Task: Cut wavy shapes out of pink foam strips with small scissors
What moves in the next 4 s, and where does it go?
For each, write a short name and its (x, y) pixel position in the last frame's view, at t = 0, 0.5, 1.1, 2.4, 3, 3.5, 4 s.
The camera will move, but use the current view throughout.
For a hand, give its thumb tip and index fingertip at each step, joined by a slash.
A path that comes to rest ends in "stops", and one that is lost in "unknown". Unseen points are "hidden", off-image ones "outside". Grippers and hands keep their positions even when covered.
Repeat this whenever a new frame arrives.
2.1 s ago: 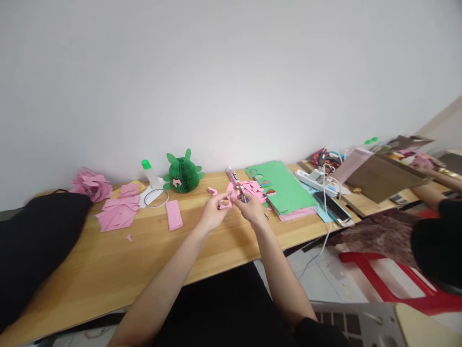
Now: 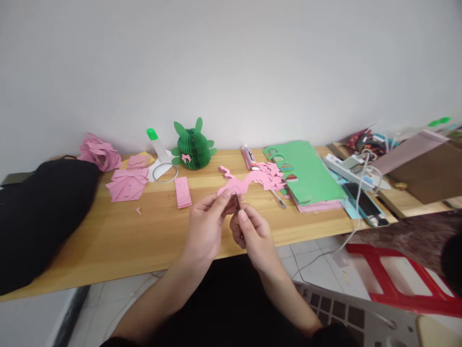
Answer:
small black snip scissors: (238, 208) (246, 208) (245, 208) (247, 212) (247, 214) stops
wavy pink foam piece: (243, 183) (247, 185) (246, 187) (249, 194) (251, 197) (250, 199) (249, 203)
left hand: (235, 190)/(233, 193) (235, 193)/(236, 203) (234, 196)/(235, 205) (235, 198)/(235, 203) (235, 198)/(236, 202) (234, 197)/(234, 203) (232, 197)/(234, 205)
right hand: (240, 210)/(231, 217) (248, 206)/(239, 219) (247, 207)/(238, 221) (250, 214)/(241, 230) (250, 216)/(243, 233) (249, 216)/(243, 235) (250, 219)/(243, 237)

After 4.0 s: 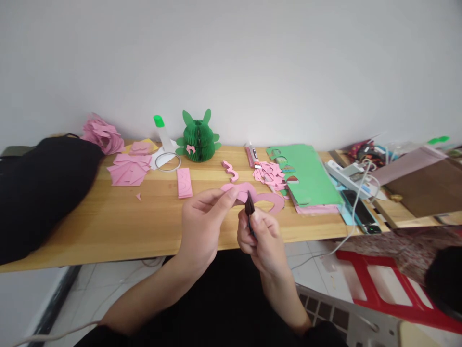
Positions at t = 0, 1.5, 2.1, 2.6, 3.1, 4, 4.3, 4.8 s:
small black snip scissors: (250, 208) (249, 213) (249, 216) (249, 211) (244, 187) (242, 177) (242, 180) (243, 185)
wavy pink foam piece: (255, 195) (249, 195) (243, 193) (240, 194) (237, 172) (235, 161) (235, 163) (236, 165)
left hand: (239, 188)/(240, 195) (234, 181)/(235, 191) (234, 182)/(235, 193) (237, 187)/(237, 193) (233, 164)/(238, 176) (231, 155)/(235, 166) (232, 156)/(236, 168) (235, 157)/(237, 172)
right hand: (254, 210)/(244, 228) (254, 215)/(242, 232) (252, 214)/(240, 235) (254, 209)/(242, 230) (246, 186)/(241, 207) (244, 174)/(240, 195) (245, 176)/(240, 197) (245, 183)/(241, 204)

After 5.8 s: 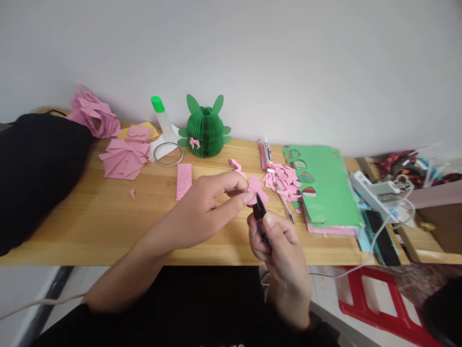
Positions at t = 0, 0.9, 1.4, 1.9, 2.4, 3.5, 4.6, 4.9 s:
small black snip scissors: (259, 211) (259, 211) (257, 208) (256, 202) (255, 200) (254, 206) (255, 207) (254, 200)
wavy pink foam piece: (256, 190) (256, 189) (255, 186) (252, 184) (251, 185) (246, 201) (246, 220) (240, 211)
left hand: (252, 195)/(256, 209) (254, 196)/(258, 205) (254, 191)/(254, 205) (250, 184)/(247, 199) (248, 185)/(244, 199) (245, 195)/(237, 210) (244, 195)/(240, 208) (243, 191)/(242, 204)
right hand: (265, 215)/(255, 237) (263, 215)/(253, 237) (262, 209)/(253, 230) (260, 202)/(253, 225) (259, 200)/(252, 222) (257, 206)/(251, 228) (259, 208)/(255, 231) (257, 200)/(247, 218)

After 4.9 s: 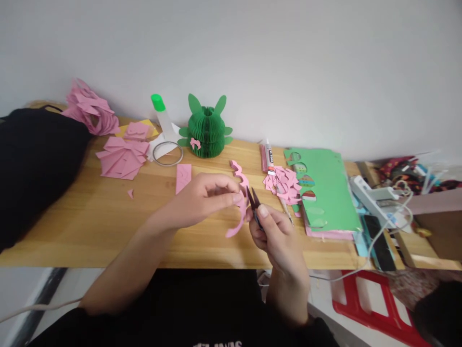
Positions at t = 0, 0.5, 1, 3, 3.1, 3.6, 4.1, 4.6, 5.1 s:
small black snip scissors: (256, 205) (256, 196) (272, 193) (256, 175) (255, 175) (255, 177) (255, 176) (258, 175) (246, 188)
wavy pink foam piece: (240, 216) (235, 225) (235, 225) (239, 175) stops
small pink foam offcut: (239, 199) (236, 194) (257, 194) hidden hidden hidden hidden hidden hidden
left hand: (245, 197)/(243, 210) (241, 194)/(240, 197) (245, 201)/(249, 202) (234, 173)/(236, 171) (234, 174)/(236, 171) (235, 177)/(236, 174) (235, 178)/(236, 174) (176, 173)/(174, 173) (190, 178)/(183, 176)
right hand: (258, 206)/(247, 224) (246, 196)/(244, 202) (261, 189)/(264, 197) (246, 176)/(245, 183) (246, 176)/(245, 183) (246, 177)/(245, 181) (247, 177)/(245, 178) (247, 174)/(246, 174) (234, 190)/(235, 187)

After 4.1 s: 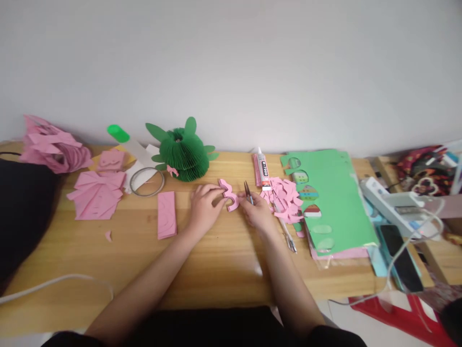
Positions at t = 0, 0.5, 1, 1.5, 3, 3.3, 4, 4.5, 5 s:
small black snip scissors: (248, 194) (251, 191) (239, 210) (223, 212) (238, 192) (237, 192) (236, 192) (256, 178) (238, 191)
pink foam strip with drawn wavy lines: (167, 214) (167, 214) (169, 208) (146, 220) (209, 194) (213, 194) (212, 195) (189, 169) (212, 197)
left hand: (226, 198)/(226, 193) (156, 207)/(156, 204) (174, 207)/(168, 204) (153, 216)/(138, 236) (210, 192)/(210, 199) (210, 194)/(214, 196) (211, 194)/(216, 191) (190, 176)/(185, 181) (214, 195)/(210, 198)
right hand: (238, 197)/(237, 197) (239, 192)/(240, 189) (224, 215)/(227, 208) (211, 217)/(212, 213) (228, 200)/(230, 191) (231, 199)/(231, 191) (229, 200)/(232, 190) (238, 181)/(239, 185) (230, 198)/(232, 191)

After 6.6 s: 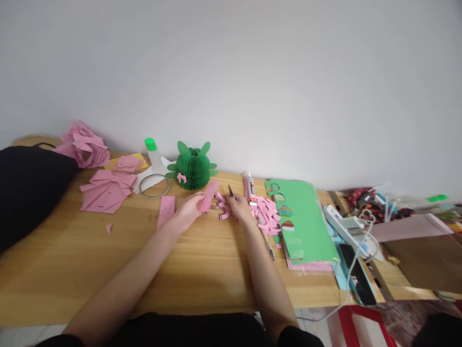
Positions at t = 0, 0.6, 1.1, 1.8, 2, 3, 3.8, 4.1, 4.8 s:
small black snip scissors: (232, 194) (232, 194) (228, 194) (240, 187) (248, 183) (229, 179) (245, 176) stops
pink foam strip with drawn wavy lines: (209, 196) (209, 195) (211, 196) (208, 192) (213, 164) (199, 147) (207, 157) (207, 158) hidden
left hand: (211, 190)/(214, 191) (210, 194)/(210, 193) (209, 197)/(213, 194) (208, 192)/(203, 194) (211, 170)/(205, 175) (216, 153)/(218, 162) (222, 164)/(226, 171) (222, 163)/(228, 174) unknown

